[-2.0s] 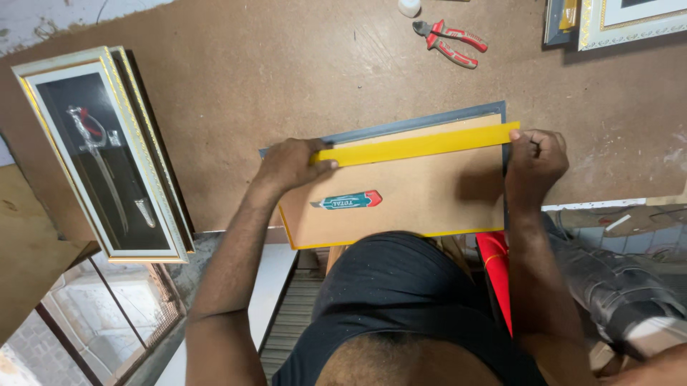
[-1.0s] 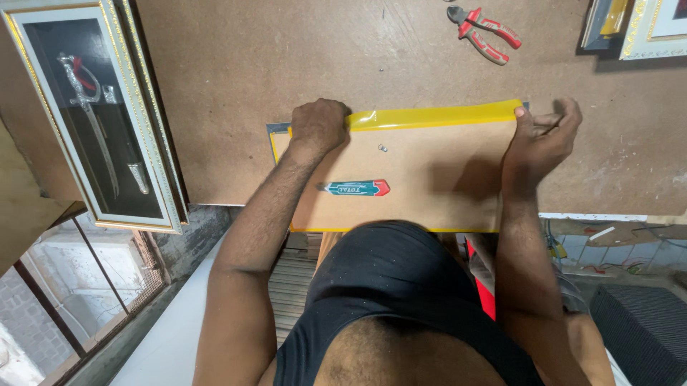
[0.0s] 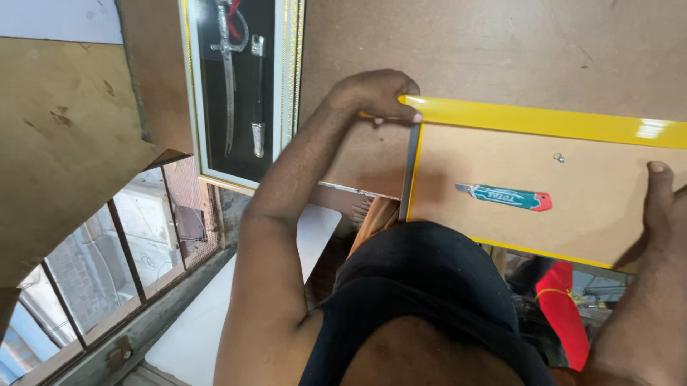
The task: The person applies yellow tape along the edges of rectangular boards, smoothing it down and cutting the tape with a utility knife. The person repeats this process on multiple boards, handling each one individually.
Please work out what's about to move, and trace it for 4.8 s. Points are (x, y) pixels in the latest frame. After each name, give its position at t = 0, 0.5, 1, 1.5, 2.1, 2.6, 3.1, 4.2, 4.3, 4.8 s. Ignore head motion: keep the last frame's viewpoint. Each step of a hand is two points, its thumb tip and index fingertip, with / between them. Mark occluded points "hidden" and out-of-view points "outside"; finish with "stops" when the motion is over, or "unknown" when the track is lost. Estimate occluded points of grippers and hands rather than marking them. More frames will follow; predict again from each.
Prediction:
roll of yellow tape: (384, 106) (387, 112) (389, 113) (391, 110) (393, 106) (378, 86) (413, 104) (435, 108) (444, 109) (446, 104)
teal and red utility knife: (507, 197) (507, 197) (507, 197) (490, 189) (417, 157) (427, 176) hidden (533, 188) stops
left hand: (422, 120)/(417, 109) (413, 122)/(409, 115) (411, 122)/(410, 114) (409, 122)/(403, 116) (413, 116)/(407, 110) (394, 97)/(393, 93) (432, 124)/(427, 96) (467, 128)/(450, 106) (472, 131)/(456, 109) (481, 114)/(456, 91)
right hand: (649, 165)/(669, 158) (651, 167)/(652, 165) (579, 142)/(668, 135) (436, 200)/(471, 152) (404, 152)/(423, 146) (414, 168)/(432, 165) (445, 145)/(453, 120) outside (573, 140)/(575, 125) outside

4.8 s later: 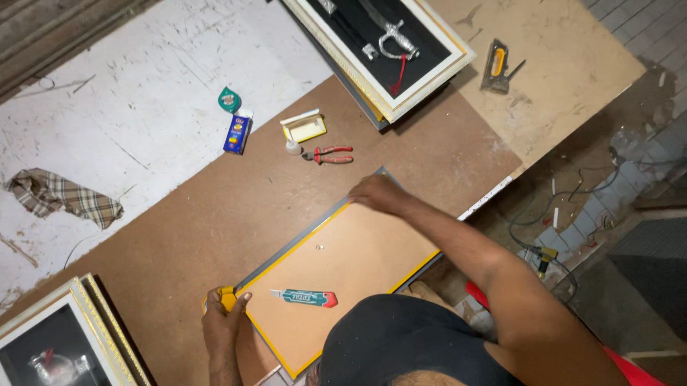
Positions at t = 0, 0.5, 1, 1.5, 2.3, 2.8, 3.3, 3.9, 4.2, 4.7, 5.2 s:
rectangular board with grey frame and yellow taped edges: (343, 270) (342, 237) (252, 340) stops
roll of yellow tape: (221, 300) (226, 292) (252, 325) (329, 305) (369, 311) (367, 306) (368, 303) (376, 303) (379, 285) (368, 283) (371, 284)
teal and red utility knife: (306, 297) (306, 297) (306, 297) (306, 297) (306, 297) (306, 297) (306, 297) (306, 297) (306, 297) (309, 296) (387, 278)
left hand: (246, 289)/(226, 288) (232, 283)/(227, 280) (257, 309)/(255, 302) (339, 294)/(330, 286) (370, 296)/(365, 295) (358, 290)/(360, 288) (358, 288)/(361, 286) (366, 287)/(368, 285) (371, 272)/(372, 269) (361, 272)/(362, 271) (364, 278)/(364, 276)
right hand: (351, 200)/(351, 199) (445, 199)/(448, 207) (456, 159)/(467, 159) (335, 276)/(319, 265) (318, 216)/(316, 213) (317, 211)/(316, 208) (319, 211)/(317, 204) (341, 234)/(312, 213) (284, 272)/(259, 260) (318, 271)/(314, 266) (394, 260)/(386, 250)

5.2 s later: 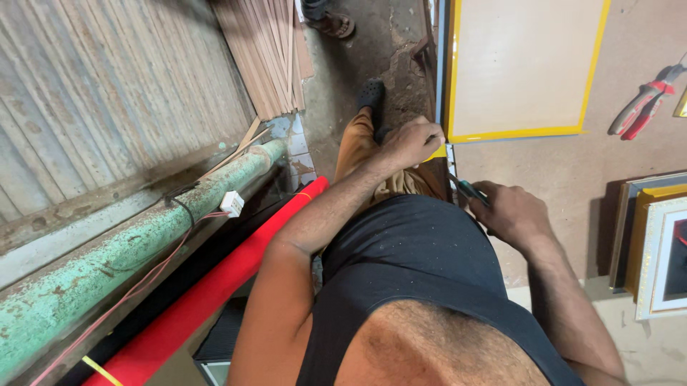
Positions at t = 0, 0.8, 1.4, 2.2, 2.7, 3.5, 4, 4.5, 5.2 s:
rectangular board with grey frame and yellow taped edges: (526, 32) (526, 32) (526, 32) (526, 32) (543, 0) outside outside outside hidden
roll of yellow tape: (425, 146) (418, 100) (394, 110) (404, 110) (375, 81) outside outside outside outside
teal and red utility knife: (478, 196) (598, 197) stops
left hand: (439, 141)/(438, 139) (444, 146)/(442, 109) (403, 154)/(416, 124) (409, 154)/(425, 126) (409, 90)/(386, 64) outside outside outside outside
right hand: (474, 198)/(480, 186) (455, 145)/(444, 119) (498, 137)/(491, 116) (544, 107)/(571, 92) (517, 125)/(530, 131) outside outside outside outside

